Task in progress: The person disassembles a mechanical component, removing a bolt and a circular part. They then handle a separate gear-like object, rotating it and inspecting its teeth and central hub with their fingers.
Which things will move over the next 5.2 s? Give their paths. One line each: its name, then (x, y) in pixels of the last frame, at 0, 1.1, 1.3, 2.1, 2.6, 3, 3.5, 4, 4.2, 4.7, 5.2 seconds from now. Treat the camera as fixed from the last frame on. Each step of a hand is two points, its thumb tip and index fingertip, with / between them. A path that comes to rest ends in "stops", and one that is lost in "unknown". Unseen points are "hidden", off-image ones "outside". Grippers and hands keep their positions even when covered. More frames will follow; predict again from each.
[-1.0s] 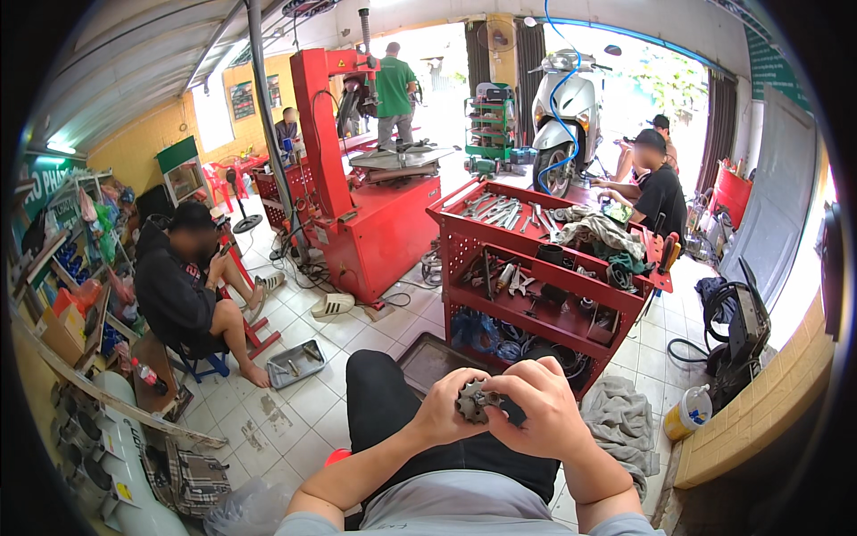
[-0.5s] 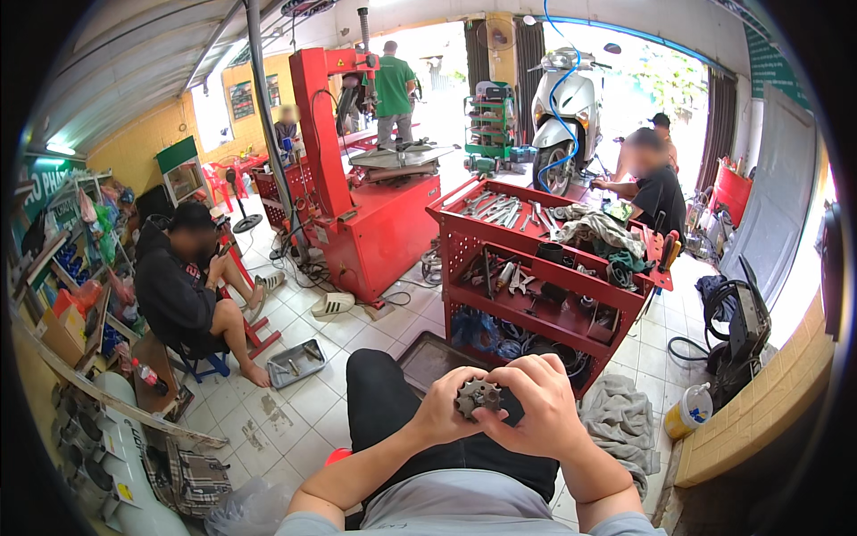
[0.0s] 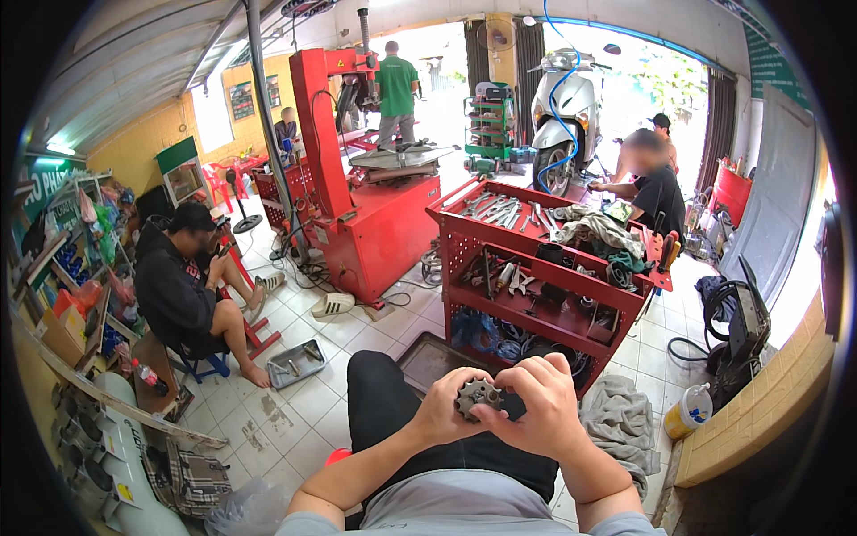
right hand: (485, 406)/(498, 387) (482, 412)/(490, 387) (484, 408)/(492, 386) (580, 331)/(594, 232) (671, 370)/(639, 242) (621, 412)/(596, 290) (476, 395)/(500, 382) (482, 396)/(485, 370) stops

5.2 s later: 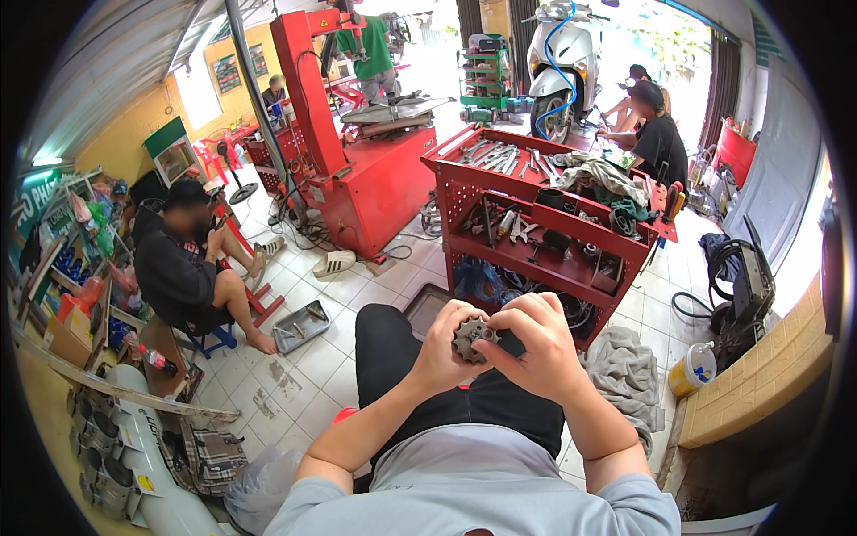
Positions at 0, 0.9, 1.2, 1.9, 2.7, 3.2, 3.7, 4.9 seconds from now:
toothed metal gear assembly: (473, 340) (476, 348) (479, 352) (477, 353) (480, 362) (486, 356) (482, 361) (479, 361)
left hand: (496, 355)/(484, 319) (492, 374)/(486, 304) (492, 381)/(489, 315) (496, 382)/(489, 308) (503, 393)/(502, 321) (470, 322)/(467, 294) (504, 389)/(503, 322) (500, 389)/(504, 328)

